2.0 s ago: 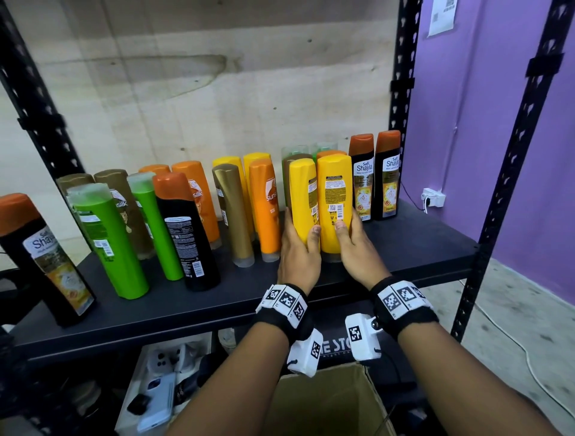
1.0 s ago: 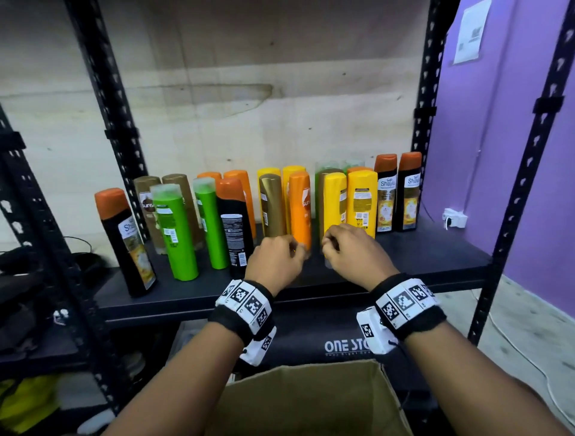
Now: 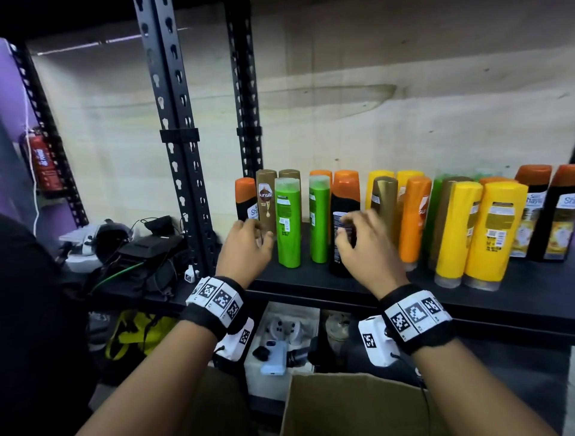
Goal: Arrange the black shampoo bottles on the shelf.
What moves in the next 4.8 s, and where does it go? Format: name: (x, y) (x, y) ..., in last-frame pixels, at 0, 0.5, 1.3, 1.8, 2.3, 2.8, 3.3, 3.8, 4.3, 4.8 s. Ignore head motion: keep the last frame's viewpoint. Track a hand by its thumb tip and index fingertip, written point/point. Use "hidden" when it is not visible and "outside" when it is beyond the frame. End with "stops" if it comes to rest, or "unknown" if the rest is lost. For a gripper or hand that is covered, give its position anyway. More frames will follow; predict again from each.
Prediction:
black shampoo bottle with orange cap: (247, 211) (247, 211) (264, 223) (326, 204) (417, 207) (524, 226) outside outside outside outside
black shampoo bottle with orange cap: (345, 225) (345, 225) (358, 226) (414, 216) (530, 222) outside outside outside outside outside
left hand: (270, 234)/(263, 231) (261, 225)/(237, 209) (274, 217)/(264, 217) (339, 197)/(328, 192) (436, 203)/(411, 193) (553, 222)/(517, 203) outside outside/(567, 222) outside/(561, 220) outside/(560, 222)
right hand: (342, 229)/(343, 223) (339, 219)/(372, 193) (350, 218)/(366, 210) (406, 205)/(422, 195) (525, 208)/(543, 197) outside outside outside outside outside

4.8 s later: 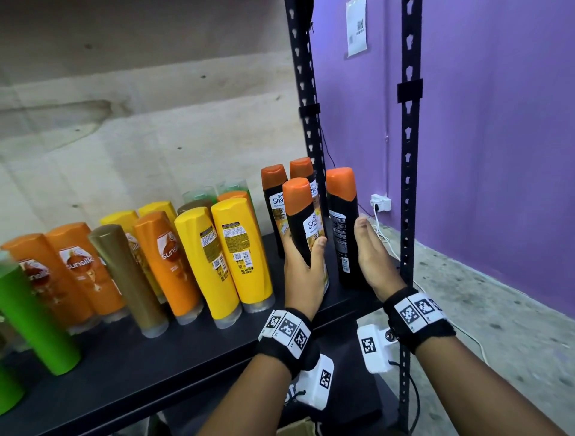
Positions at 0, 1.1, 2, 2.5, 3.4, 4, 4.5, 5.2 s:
black shampoo bottle with orange cap: (305, 235) (307, 239) (309, 244) (308, 244) (289, 214) (286, 209) (286, 210) (273, 222)
black shampoo bottle with orange cap: (345, 228) (344, 233) (349, 243) (343, 242) (315, 209) (309, 204) (309, 204) (286, 226)
left hand: (319, 237)/(293, 221) (319, 241)/(296, 232) (322, 243)/(285, 210) (325, 244)/(285, 194) (303, 227)/(270, 193) (300, 226)/(266, 191) (303, 234)/(266, 195) (303, 258)/(299, 265)
right hand: (360, 216)/(342, 214) (355, 233)/(352, 221) (336, 223)/(355, 184) (333, 234)/(344, 186) (311, 216)/(328, 180) (307, 212)/(324, 178) (310, 220)/(324, 186) (328, 243)/(328, 242)

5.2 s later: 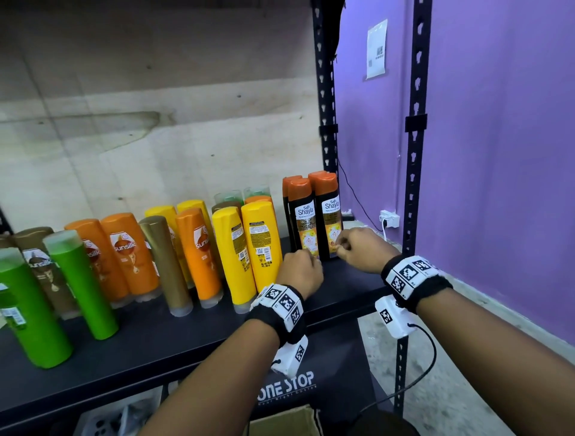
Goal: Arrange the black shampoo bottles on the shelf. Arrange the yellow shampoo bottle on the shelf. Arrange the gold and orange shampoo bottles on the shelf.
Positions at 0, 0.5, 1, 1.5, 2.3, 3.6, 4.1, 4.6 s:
yellow shampoo bottle: (234, 259) (234, 259) (234, 259) (240, 255) (310, 244) (317, 233) stops
yellow shampoo bottle: (262, 246) (262, 246) (262, 246) (271, 251) (347, 242) (347, 232) stops
left hand: (315, 258)/(310, 264) (274, 269)/(270, 275) (241, 266)/(212, 248) (247, 269)/(228, 255) (316, 255)/(301, 242) (309, 251)/(302, 260) (263, 255)/(254, 267) (239, 249)/(211, 226)
right hand: (338, 247)/(338, 247) (301, 258)/(305, 262) (260, 266)/(274, 238) (265, 265)/(281, 246) (342, 251)/(356, 234) (344, 258)/(346, 259) (297, 255)/(300, 259) (260, 244)/(275, 217)

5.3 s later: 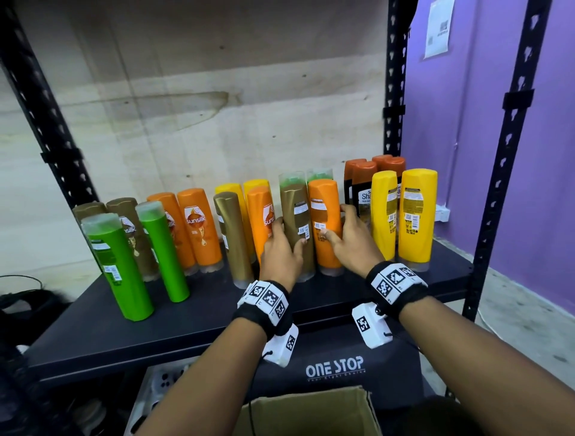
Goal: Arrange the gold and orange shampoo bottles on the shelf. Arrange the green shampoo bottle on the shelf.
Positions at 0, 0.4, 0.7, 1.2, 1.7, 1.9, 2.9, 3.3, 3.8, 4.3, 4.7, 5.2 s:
gold shampoo bottle: (298, 230) (282, 243) (250, 257) (219, 261) (218, 258) stops
orange shampoo bottle: (326, 226) (315, 232) (289, 244) (260, 252) (260, 249) (258, 248) stops
green shampoo bottle: (119, 268) (119, 268) (119, 268) (119, 268) (119, 268) (119, 268) (119, 268) (119, 268) (119, 268) (113, 268) (108, 285) (119, 287)
green shampoo bottle: (164, 252) (164, 252) (164, 252) (164, 252) (164, 252) (164, 252) (164, 252) (164, 252) (164, 252) (162, 253) (156, 263) (173, 266)
left hand: (304, 238)/(284, 217) (290, 249)/(267, 225) (259, 264)/(236, 240) (226, 267)/(204, 243) (226, 266)/(202, 242) (225, 266)/(203, 242) (196, 278)/(195, 284) (141, 289)/(140, 298) (128, 272)/(88, 252) (130, 271)/(93, 253) (124, 284)/(90, 263) (136, 286)/(99, 261)
right hand: (322, 230)/(337, 207) (312, 234)/(327, 210) (286, 242)/(302, 219) (257, 253)/(273, 227) (252, 257)/(283, 222) (252, 255)/(278, 222) (243, 275)/(248, 281) (187, 285)/(192, 292) (143, 262)/(172, 223) (155, 260)/(168, 242) (144, 270)/(161, 244) (167, 271)/(178, 243)

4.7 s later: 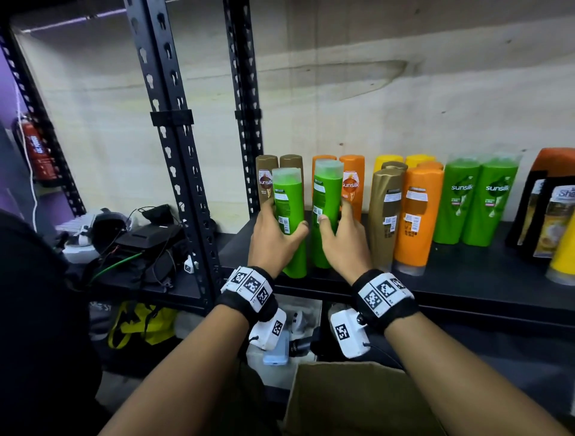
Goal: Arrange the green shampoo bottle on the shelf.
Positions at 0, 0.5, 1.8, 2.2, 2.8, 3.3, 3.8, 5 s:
green shampoo bottle: (290, 221) (309, 224) (476, 232) (488, 232) (479, 224) stops
green shampoo bottle: (327, 213) (353, 218) (554, 234) (544, 240) (536, 231) (538, 231) (534, 229) (533, 230)
left hand: (305, 223)/(280, 200) (327, 225)/(297, 199) (499, 239)/(462, 204) (509, 237)/(471, 203) (501, 250)/(465, 220) (500, 256)/(464, 228) (501, 256)/(467, 229) (470, 251)/(468, 235)
right hand: (322, 216)/(335, 198) (353, 219)/(362, 197) (556, 234)/outside (544, 242)/(568, 219) (534, 240)/(552, 220) (558, 234)/(535, 228) (522, 243)/(544, 235) (534, 247)/(540, 238)

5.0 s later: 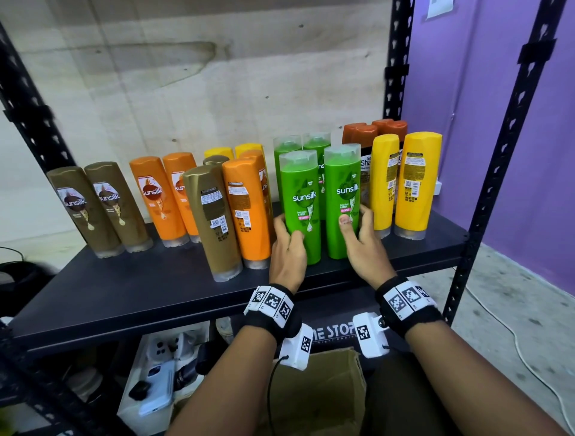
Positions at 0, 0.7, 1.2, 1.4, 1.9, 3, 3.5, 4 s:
green shampoo bottle: (302, 207) (304, 208) (305, 208) (306, 208) (299, 197) (294, 184) stops
green shampoo bottle: (342, 201) (341, 204) (341, 205) (340, 203) (330, 192) (321, 182) stops
left hand: (298, 234)/(296, 218) (314, 227)/(288, 199) (318, 197)/(281, 164) (317, 202)/(282, 165) (308, 194)/(277, 164) (301, 185)/(270, 157) (301, 185)/(271, 157) (300, 200)/(270, 173)
right hand: (343, 218)/(351, 206) (335, 207)/(353, 184) (331, 197)/(364, 141) (326, 202)/(361, 148) (317, 194)/(346, 149) (311, 184)/(337, 149) (312, 182)/(337, 149) (317, 190)/(336, 158)

